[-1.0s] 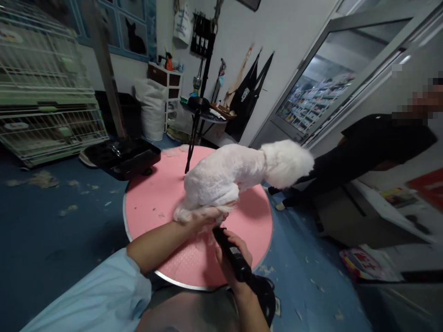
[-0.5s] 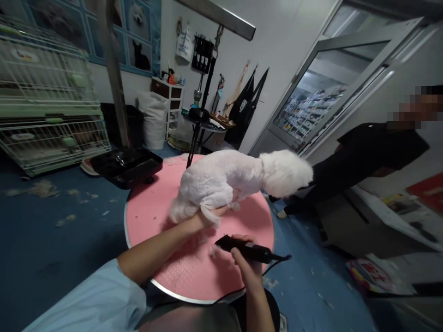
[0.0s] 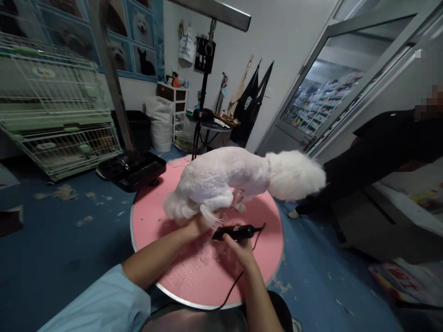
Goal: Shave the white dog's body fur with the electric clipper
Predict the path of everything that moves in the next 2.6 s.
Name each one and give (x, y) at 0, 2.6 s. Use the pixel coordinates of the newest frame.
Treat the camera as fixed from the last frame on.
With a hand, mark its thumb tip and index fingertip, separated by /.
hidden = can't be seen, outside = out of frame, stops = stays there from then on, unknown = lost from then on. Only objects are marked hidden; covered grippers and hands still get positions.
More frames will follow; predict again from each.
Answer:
black corded electric clipper: (234, 232) (277, 260)
right hand: (227, 232)/(234, 225) (273, 258)/(275, 253)

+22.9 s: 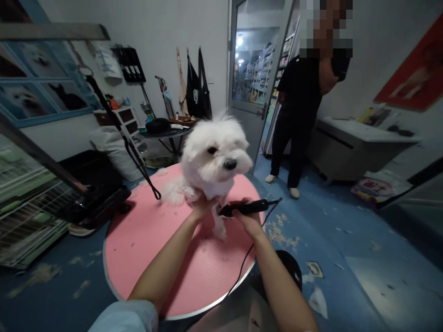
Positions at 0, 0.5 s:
black corded electric clipper: (244, 208) (250, 223)
left hand: (222, 197)/(216, 194) (221, 204)/(219, 213)
right hand: (234, 210)/(243, 203) (237, 224)/(242, 221)

